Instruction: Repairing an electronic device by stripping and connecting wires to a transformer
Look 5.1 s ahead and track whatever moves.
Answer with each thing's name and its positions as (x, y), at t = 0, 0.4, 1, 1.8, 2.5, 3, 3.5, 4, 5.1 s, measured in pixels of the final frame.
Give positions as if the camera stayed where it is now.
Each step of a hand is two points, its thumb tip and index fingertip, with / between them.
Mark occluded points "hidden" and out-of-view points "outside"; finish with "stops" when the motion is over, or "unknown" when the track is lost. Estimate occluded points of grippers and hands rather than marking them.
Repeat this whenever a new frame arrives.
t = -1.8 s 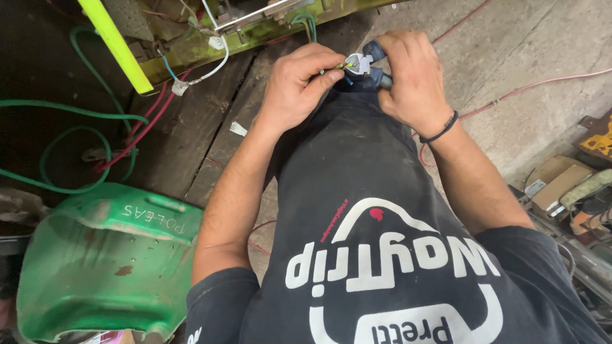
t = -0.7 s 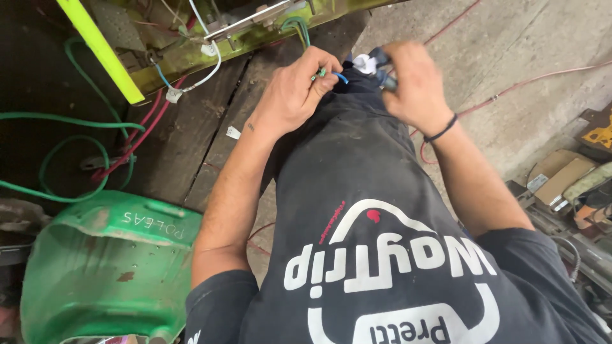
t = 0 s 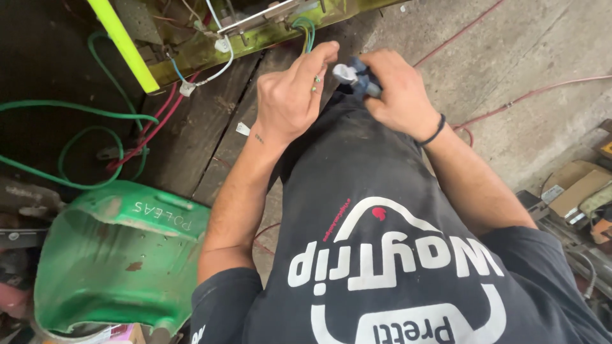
blue-handled cutting pliers: (361, 78) (357, 84) (362, 65) (359, 66) (361, 67) (454, 43) outside outside outside
bundle of green, yellow and blue wires: (311, 54) (305, 61) (307, 65) (309, 69) (314, 70) (304, 53) (295, 69) (310, 86) (312, 77)
left hand: (314, 67)/(333, 46) (315, 76)/(330, 71) (329, 70)/(319, 67) (331, 75)/(327, 65) (332, 81)/(332, 75) (309, 79)/(307, 69) (300, 96)/(285, 103) (322, 113)/(310, 119) (322, 90)/(332, 92)
right hand: (374, 96)/(357, 65) (372, 103)/(353, 72) (382, 80)/(365, 28) (379, 76)/(364, 32) (367, 54)/(371, 42) (430, 66)/(430, 43) outside outside (332, 31)/(313, 47)

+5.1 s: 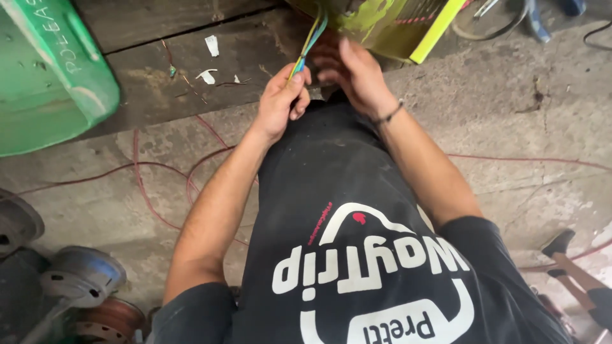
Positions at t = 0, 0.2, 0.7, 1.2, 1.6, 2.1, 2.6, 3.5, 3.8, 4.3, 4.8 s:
bundle of green, yellow and blue wires: (302, 57) (308, 54) (302, 51) (311, 47) (311, 45) (308, 53) (314, 56) (316, 48) (318, 49) (312, 48) (312, 41)
left hand: (301, 74)/(307, 84) (305, 79)/(310, 87) (290, 54)/(309, 77) (304, 52)/(320, 56) (304, 51)/(317, 54) (301, 67)/(317, 59) (310, 64)/(316, 64) (320, 57)/(322, 68) (322, 57)/(326, 61) (302, 65)/(308, 81) (291, 64)/(284, 78)
right hand: (344, 42)/(322, 42) (330, 23)/(303, 19) (323, 36)/(309, 32) (294, 68)/(297, 80) (293, 75)/(301, 90) (302, 72)/(299, 83) (301, 80)/(301, 93) (295, 75)/(293, 90) (297, 73)/(292, 90) (304, 54)/(297, 48) (302, 48)/(300, 50)

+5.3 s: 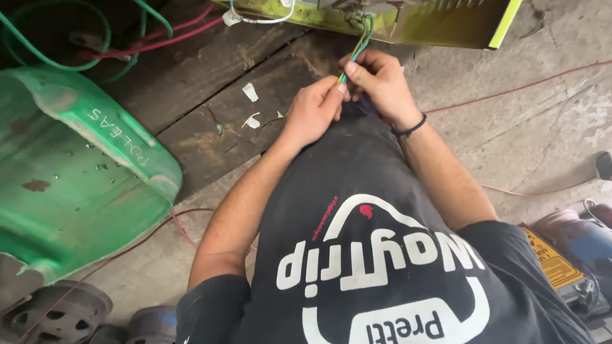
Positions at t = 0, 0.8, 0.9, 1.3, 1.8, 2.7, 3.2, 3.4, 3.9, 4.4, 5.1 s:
blue-handled cutting pliers: hidden hidden hidden hidden outside outside (402, 120) (390, 99) (394, 96) stops
bundle of green, yellow and blue wires: (354, 59) (348, 63) (348, 63) (353, 66) (346, 75) (345, 47) (381, 71) (377, 70) (365, 82) stops
left hand: (341, 87)/(344, 101) (311, 81)/(321, 82) (301, 79)/(311, 75) (339, 100)/(342, 96) (347, 107)/(325, 84) (342, 89)/(334, 99) (401, 64)/(389, 64) (387, 68)/(398, 66) (377, 74)/(395, 59) (374, 75)/(390, 68) (373, 74)/(389, 68)
right hand: (346, 66)/(343, 65) (362, 87)/(360, 85) (366, 89)/(365, 90) (365, 100)/(365, 94) (536, 31)/(519, 32) outside (385, 151)/(403, 114) (377, 131)/(401, 93) (380, 124)/(408, 85) (382, 120)/(412, 82) (379, 120)/(405, 84)

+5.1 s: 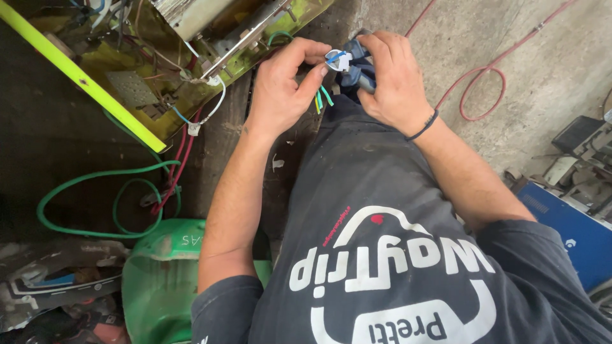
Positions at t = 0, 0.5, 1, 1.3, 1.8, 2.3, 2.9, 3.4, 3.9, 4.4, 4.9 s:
blue-handled cutting pliers: (354, 63) (353, 66) (345, 59) (342, 60) (342, 63) (348, 65) (345, 82) (342, 90) (376, 79) (421, 87) (387, 83)
bundle of green, yellow and blue wires: (318, 82) (320, 82) (305, 85) (305, 87) (307, 90) (314, 90) (312, 88) (311, 82) (311, 82) (313, 76) (316, 71)
left hand: (319, 69)/(328, 52) (323, 64)/(325, 59) (318, 71)/(312, 74) (317, 72)/(313, 73) (314, 77)/(316, 76) (317, 76)/(314, 80) (330, 80)/(323, 77) (338, 79)/(307, 89) (351, 75)/(306, 89) (320, 87)/(309, 72) (309, 74)/(313, 76)
right hand: (367, 86)/(361, 40) (367, 78)/(364, 48) (359, 60)/(346, 15) (359, 60)/(343, 22) (354, 64)/(344, 26) (362, 68)/(348, 26) (342, 96)/(335, 74) (338, 111)/(334, 86) (341, 98)/(353, 80) (409, 105)/(398, 98) (353, 93)/(356, 83)

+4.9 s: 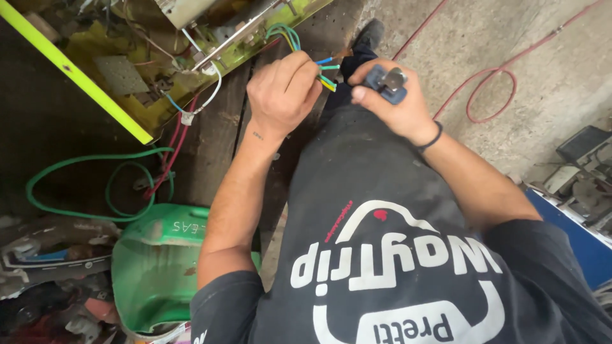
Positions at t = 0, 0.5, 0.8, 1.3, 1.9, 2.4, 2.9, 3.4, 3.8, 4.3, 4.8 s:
blue-handled cutting pliers: (386, 84) (363, 83) (367, 80) (384, 51) (361, 54) (349, 52) (350, 56) (339, 56) (342, 56) (339, 85) (548, 49)
bundle of green, yellow and blue wires: (314, 65) (304, 71) (304, 74) (317, 63) (313, 60) (311, 60) (311, 66) (296, 70) (296, 69) (306, 80) (302, 76)
left hand: (306, 68)/(310, 71) (296, 84)/(306, 83) (309, 89)/(307, 72) (324, 62)/(327, 59) (318, 58)/(322, 58) (319, 59)/(317, 64) (319, 69)/(317, 64) (311, 71)/(314, 72) (310, 70)/(314, 70) (325, 82)/(305, 89) (314, 88)/(319, 72)
right hand: (351, 90)/(355, 81) (332, 73)/(335, 68) (337, 70)/(340, 66) (346, 52)/(350, 41) (374, 83)/(355, 40) (357, 70)/(337, 36) (349, 61)/(345, 43) (326, 44)/(332, 29) (330, 49)/(337, 40) (330, 94)/(333, 84) (534, 45)/(541, 28)

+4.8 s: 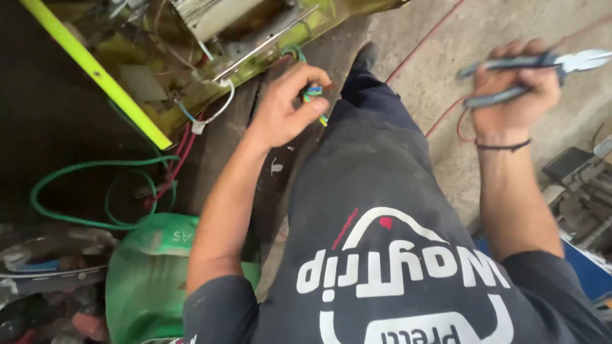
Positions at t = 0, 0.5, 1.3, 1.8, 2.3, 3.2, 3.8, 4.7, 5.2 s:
blue-handled cutting pliers: (535, 73) (397, 119) (389, 67) (357, 82) (352, 76) (349, 76) (342, 73) (339, 87) (488, 71)
bundle of green, yellow and blue wires: (311, 90) (310, 93) (326, 80) (323, 78) (320, 78) (318, 83) (317, 80) (312, 88) (314, 95)
left hand: (322, 101)/(327, 87) (321, 106)/(324, 92) (328, 85)/(323, 81) (327, 81)/(331, 75) (327, 81)/(327, 75) (328, 90)/(326, 84) (324, 88)/(321, 84) (328, 88)/(314, 99) (316, 101)/(326, 95)
right hand: (522, 69)/(528, 54) (376, 140)/(369, 127) (357, 67)/(358, 67) (359, 99)/(354, 73) (342, 80)/(344, 62) (342, 72)/(345, 60) (320, 70)/(335, 56) (325, 87)/(329, 79) (470, 77)/(481, 49)

